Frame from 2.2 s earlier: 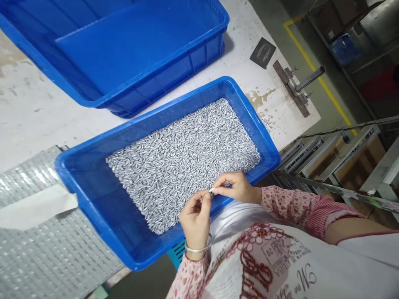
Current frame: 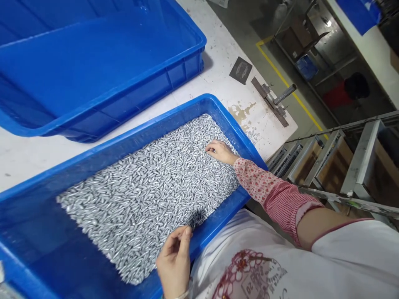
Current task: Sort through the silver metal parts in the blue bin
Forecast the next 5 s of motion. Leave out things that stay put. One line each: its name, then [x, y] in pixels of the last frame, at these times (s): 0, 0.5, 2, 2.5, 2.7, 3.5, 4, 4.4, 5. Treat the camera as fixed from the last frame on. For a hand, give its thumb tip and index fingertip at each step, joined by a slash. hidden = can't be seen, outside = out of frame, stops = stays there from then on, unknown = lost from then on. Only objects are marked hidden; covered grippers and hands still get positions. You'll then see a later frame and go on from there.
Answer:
left hand: [190, 231]/[185, 231] [191, 231]/[187, 230] [191, 232]/[187, 231] [191, 231]/[188, 230] [192, 232]/[190, 231] [183, 239]/[181, 238] [186, 241]/[182, 241] [184, 243]/[181, 242] [184, 238]/[182, 237]
right hand: [208, 152]/[206, 152] [194, 159]/[192, 158] [210, 159]/[209, 160] [205, 165]/[204, 165] [185, 172]/[183, 171] [208, 145]/[205, 144] [188, 154]/[184, 154] [185, 151]/[185, 152] [183, 155]/[184, 155]

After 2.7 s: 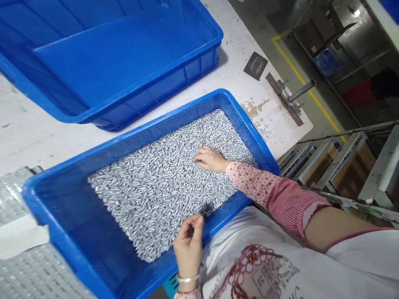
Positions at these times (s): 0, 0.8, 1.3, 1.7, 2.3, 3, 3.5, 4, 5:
small silver metal part: hidden hidden hidden hidden hidden [197, 206] [198, 213] [199, 217] hidden
left hand: [201, 220]/[199, 219] [193, 225]/[191, 224] [196, 228]/[192, 227] [194, 229]/[191, 228] [194, 225]/[191, 224] [197, 212]/[195, 209] [197, 218]/[196, 214] [198, 221]/[197, 216] unknown
right hand: [197, 164]/[195, 163] [220, 139]/[216, 139] [200, 147]/[196, 147] [198, 144]/[197, 145] [196, 148]/[196, 148] [197, 208]/[201, 208] [201, 215]/[201, 213] [202, 219]/[202, 217] [246, 157]/[241, 159]

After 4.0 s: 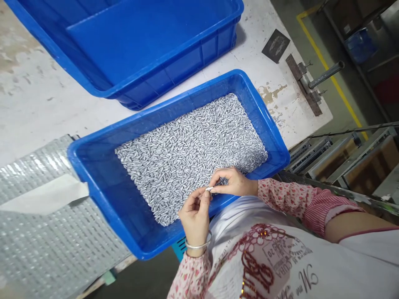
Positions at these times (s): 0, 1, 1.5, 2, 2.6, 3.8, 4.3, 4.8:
blue bin of silver metal parts: [183, 161] [183, 161] [183, 161] [191, 157] [165, 174] [173, 172] [197, 186] [299, 175]
right hand: [211, 191]/[212, 189] [256, 143]/[251, 145] [258, 157]/[259, 159] [258, 155]/[257, 154] [275, 149]/[279, 133] [274, 148]/[279, 134] [287, 155]/[287, 147] [291, 259]/[288, 256]

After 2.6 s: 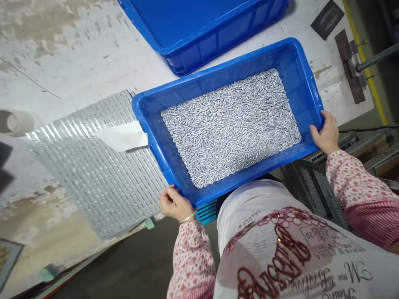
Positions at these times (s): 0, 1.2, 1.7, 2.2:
blue bin of silver metal parts: [228, 125] [226, 130] [250, 139] [343, 149]
left hand: [169, 191]/[174, 189] [171, 188]/[173, 186] [176, 185]/[176, 189] [295, 220]/[287, 211]
right hand: [314, 126]/[321, 110] [310, 127]/[318, 113] [327, 132]/[328, 125] [302, 239]/[299, 236]

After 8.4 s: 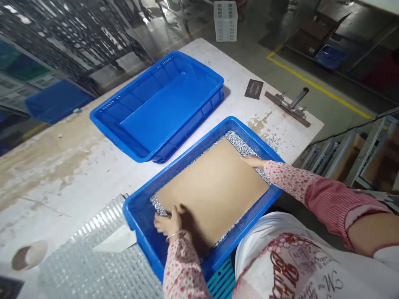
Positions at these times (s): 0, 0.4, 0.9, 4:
brown cardboard sheet: [211, 193] [203, 191] [207, 187] [199, 181]
left hand: [174, 205]/[159, 210] [216, 171]/[197, 162] [236, 166]/[225, 156] [181, 219]/[178, 229]
right hand: [236, 162]/[240, 166] [240, 162]/[238, 160] [244, 165]/[239, 158] [245, 158]/[243, 154]

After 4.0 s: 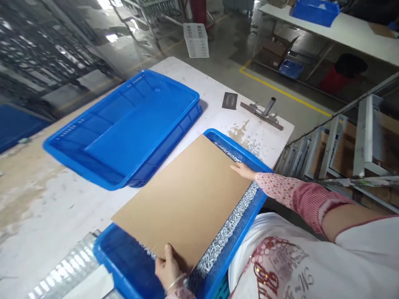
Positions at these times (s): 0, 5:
right hand: [230, 167]/[228, 163] [219, 198]/[217, 198]

